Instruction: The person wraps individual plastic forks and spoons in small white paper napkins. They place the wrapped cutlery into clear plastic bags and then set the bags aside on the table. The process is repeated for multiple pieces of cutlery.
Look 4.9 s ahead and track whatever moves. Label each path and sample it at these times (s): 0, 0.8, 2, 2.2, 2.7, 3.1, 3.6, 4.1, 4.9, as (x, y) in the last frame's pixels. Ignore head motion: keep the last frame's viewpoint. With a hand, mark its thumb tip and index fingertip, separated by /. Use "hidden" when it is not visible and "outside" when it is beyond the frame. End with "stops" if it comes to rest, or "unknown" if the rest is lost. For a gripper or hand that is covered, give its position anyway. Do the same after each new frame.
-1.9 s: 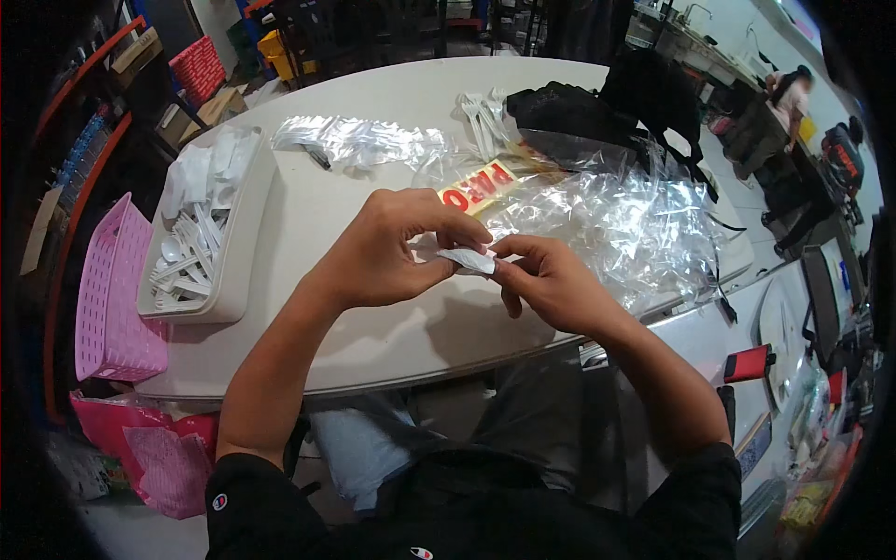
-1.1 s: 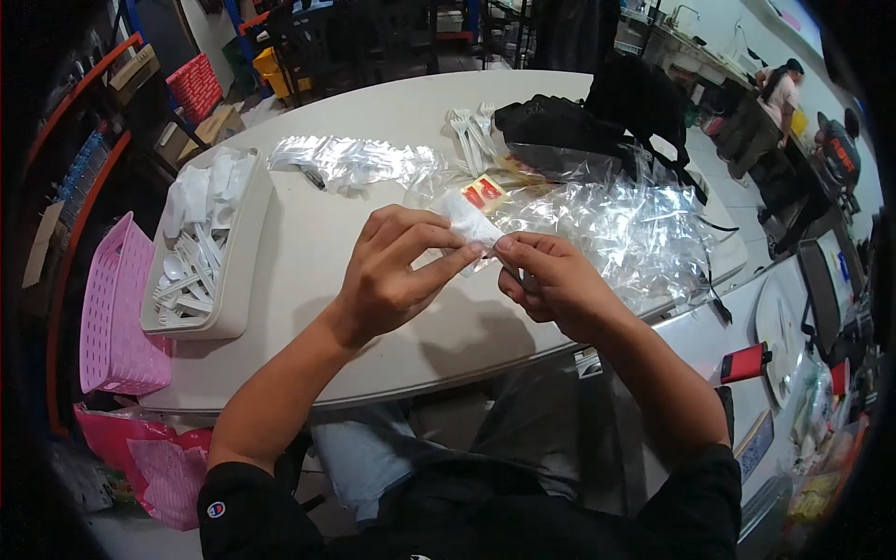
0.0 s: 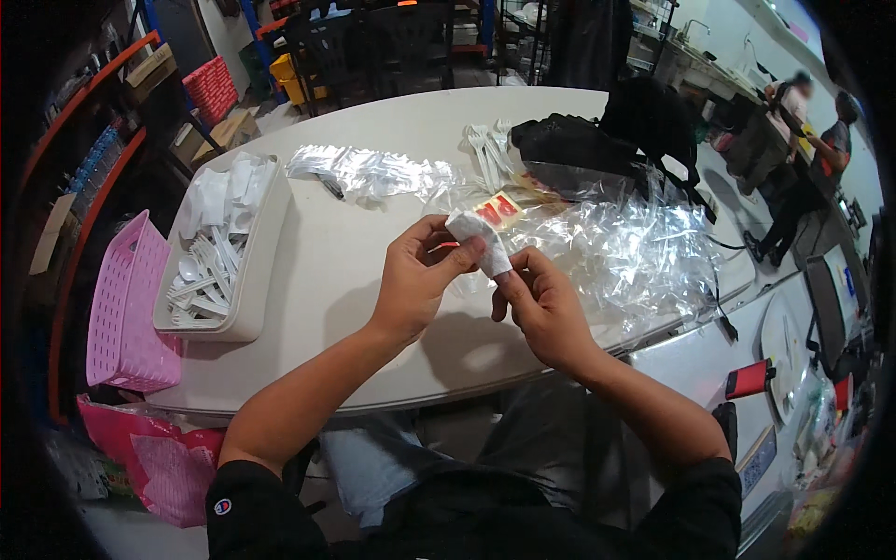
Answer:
napkin-wrapped plastic cutlery: (486, 251) (486, 261) (477, 305) (481, 305) (463, 315) (468, 310) (488, 290) (503, 288) (481, 311)
small clear plastic bag: hidden hidden hidden hidden (487, 156) (439, 168) (413, 217) (416, 238) (414, 243)
left hand: (476, 245)/(471, 226) (475, 256)/(472, 227) (486, 288)/(488, 277) (483, 296)/(484, 284) (479, 176)/(481, 148) (437, 151)/(431, 158) (455, 223)/(453, 213) (462, 241)/(451, 226) (456, 236)/(450, 221)
right hand: (501, 273)/(497, 281) (496, 280)/(498, 286) (490, 296)/(481, 332) (487, 312)/(479, 335) (469, 323)/(466, 335) (475, 318)/(471, 336) (490, 295)/(480, 313) (503, 295)/(501, 317) (493, 320)/(486, 321)

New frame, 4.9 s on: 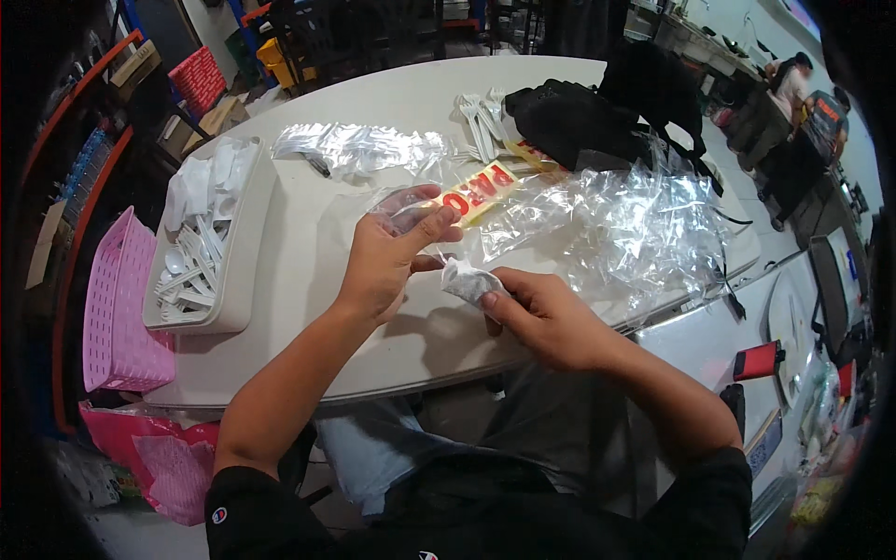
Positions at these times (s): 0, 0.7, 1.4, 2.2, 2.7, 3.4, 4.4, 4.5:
napkin-wrapped plastic cutlery: (476, 288) (495, 276) (496, 272) (495, 269) (504, 262) (493, 271) (500, 263) (500, 263)
small clear plastic bag: (402, 218) (414, 219) (409, 210) (420, 207) (443, 204) (444, 205) (438, 203) (437, 200)
left hand: (445, 209)/(440, 193) (458, 234)/(441, 175) (444, 220)/(417, 177) (445, 213)/(400, 194) (462, 227)/(411, 185) (471, 242)/(395, 160) (467, 242)/(415, 166) (471, 245)/(412, 165)
right hand: (489, 298)/(482, 299) (502, 285)/(482, 243) (503, 283)/(487, 253) (500, 279)/(485, 249) (509, 270)/(494, 232) (495, 283)/(482, 240) (504, 276)/(489, 234) (505, 274)/(490, 233)

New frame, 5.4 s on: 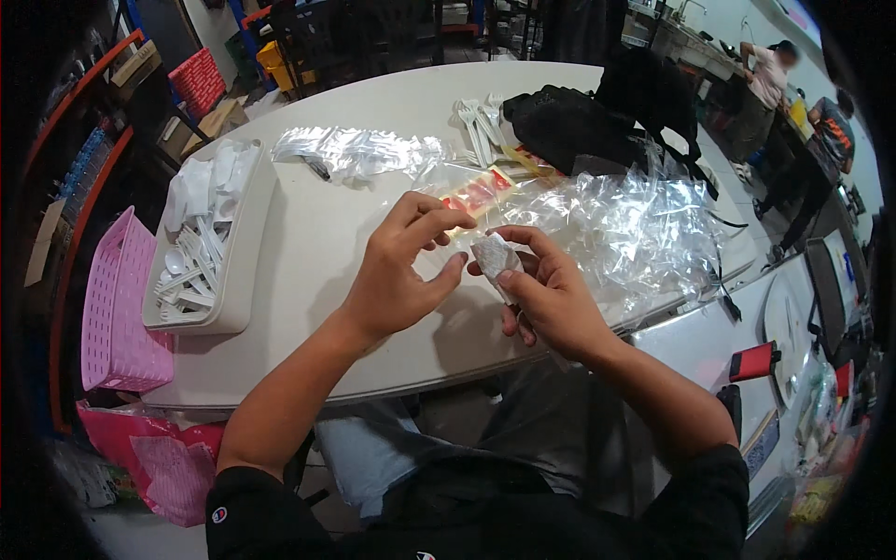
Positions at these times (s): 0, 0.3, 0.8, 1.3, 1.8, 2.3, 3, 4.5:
napkin-wrapped plastic cutlery: (501, 267) (498, 271) (498, 274) (500, 265) (506, 264) (498, 262) (463, 234) (468, 224)
small clear plastic bag: (451, 203) (436, 204) (427, 195) (426, 198) (434, 207) (450, 202) (431, 203) (439, 180)
left hand: (460, 258)/(468, 228) (456, 250)/(463, 229) (455, 236)/(448, 228) (463, 246)/(458, 238) (475, 269)/(475, 260) (478, 239)/(474, 230) (457, 219)/(453, 208) (459, 199)/(446, 178)
right hand: (506, 276)/(494, 239) (503, 280)/(491, 243) (502, 286)/(498, 224) (500, 275)/(490, 242) (502, 269)/(498, 239) (495, 266)/(505, 249) (488, 279)/(479, 279) (504, 296)/(505, 266)

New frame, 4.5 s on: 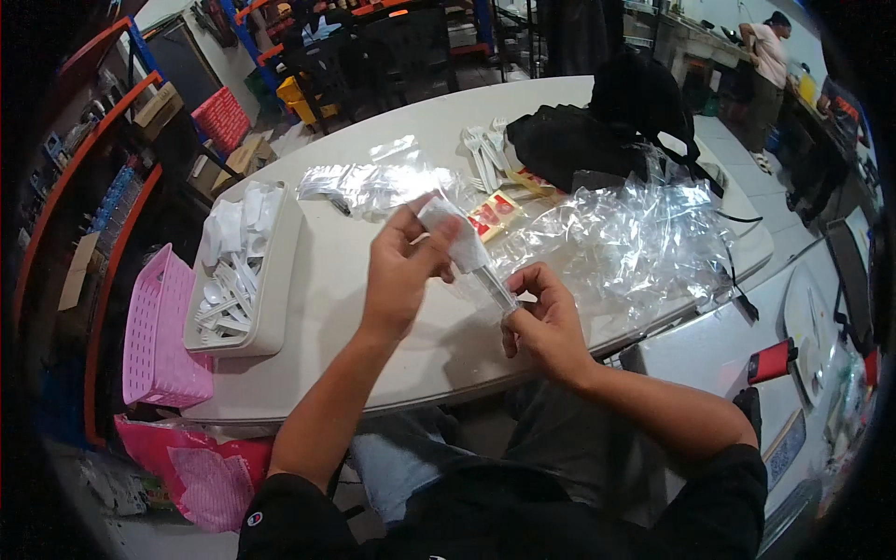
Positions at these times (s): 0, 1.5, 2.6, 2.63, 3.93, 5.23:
napkin-wrapped plastic cutlery: (468, 251) (415, 249) (304, 242) (273, 240) hidden hidden
small clear plastic bag: (438, 213) (420, 253) (334, 267) (318, 274) hidden hidden
left hand: (454, 230)/(446, 210) (423, 254)/(429, 250) (321, 245)/(331, 243) (288, 243)/(298, 245) (216, 291)/(212, 277) (237, 256)/(226, 254)
right hand: (507, 314)/(508, 286) (489, 309)/(491, 300) (473, 331)/(467, 327) (476, 332)/(471, 329) (480, 340)/(475, 341) (484, 317)/(461, 317)

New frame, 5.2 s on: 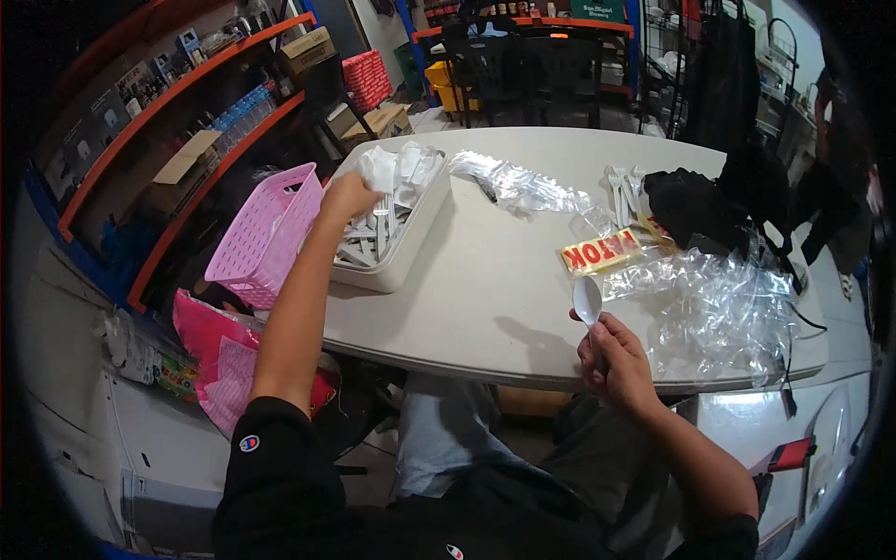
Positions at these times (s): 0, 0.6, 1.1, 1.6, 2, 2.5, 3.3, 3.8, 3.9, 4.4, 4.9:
white plastic spoon: (592, 321) (602, 326) (601, 337) (604, 326) (605, 327) (606, 317) (596, 303) (595, 305) (593, 305) (605, 285) hidden
white plastic fork: hidden (387, 158) (600, 328) (603, 320) (603, 321) (606, 314) (595, 300) (594, 302) (592, 302) (604, 284) (588, 299)
white paper napkin: hidden hidden hidden hidden hidden hidden (409, 160) (384, 163) (379, 163) (527, 210) (561, 280)
left hand: (381, 197)/(369, 192) (372, 134)/(367, 134) (592, 289)/(591, 267) (595, 281)/(603, 254) (598, 277)/(606, 259) (597, 275)/(602, 256) (410, 159)/(411, 142) (374, 178)/(380, 167) (369, 162)/(370, 156) (528, 178)/(534, 166) (573, 249)/(589, 243)
right hand: (597, 324)/(576, 318) (604, 322)/(584, 318) (612, 315)/(590, 315) (616, 311)/(586, 307) (617, 311)/(586, 306) (612, 310)/(583, 310) (598, 314)/(576, 314) (599, 312)/(576, 315) (598, 312)/(574, 316) (612, 300)/(608, 266) (603, 313)/(599, 274)

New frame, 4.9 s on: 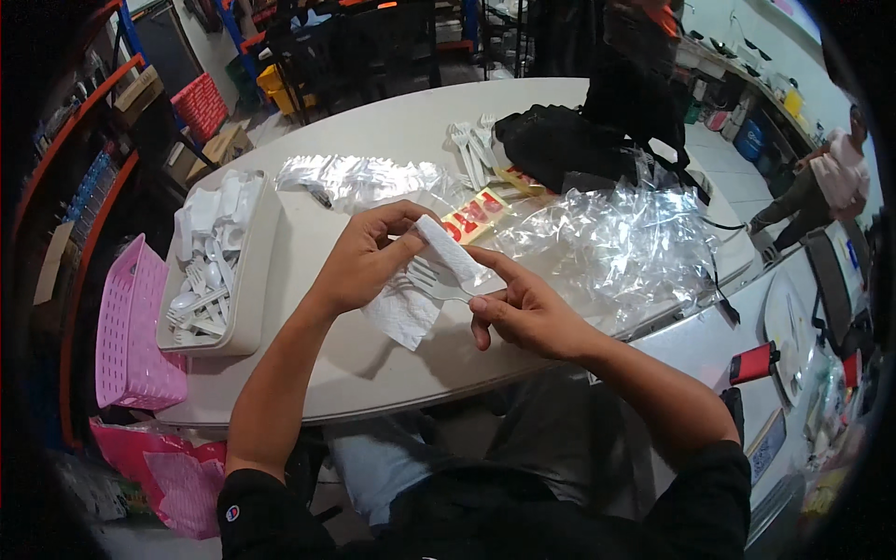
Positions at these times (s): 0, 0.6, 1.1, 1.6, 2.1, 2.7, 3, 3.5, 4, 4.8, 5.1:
white plastic fork: (456, 293) (460, 297) (467, 306) hidden hidden (501, 277) (493, 272) (491, 293) hidden hidden hidden
white paper napkin: (419, 280) (434, 303) (429, 306) (424, 308) (431, 312) (451, 288) (455, 285) (460, 306) (479, 293) (459, 275) (456, 292)
left hand: (419, 241)/(438, 226) (429, 263)/(428, 253) (438, 290)/(441, 268) (439, 294)/(441, 274) (449, 294)/(451, 269) (451, 308)/(450, 229) (404, 279)/(429, 206) (443, 298)/(473, 284) (452, 297)/(456, 279) (452, 276)/(439, 267) (457, 280)/(444, 265)
right hand: (478, 306)/(462, 257) (476, 308)/(462, 264) (474, 312)/(465, 267) (469, 305)/(463, 288) (464, 301)/(471, 301) (491, 280)/(493, 284) (499, 275)/(501, 290) (495, 291)/(500, 313) (491, 304)/(488, 316) (468, 315)/(490, 334) (476, 318)/(491, 331)

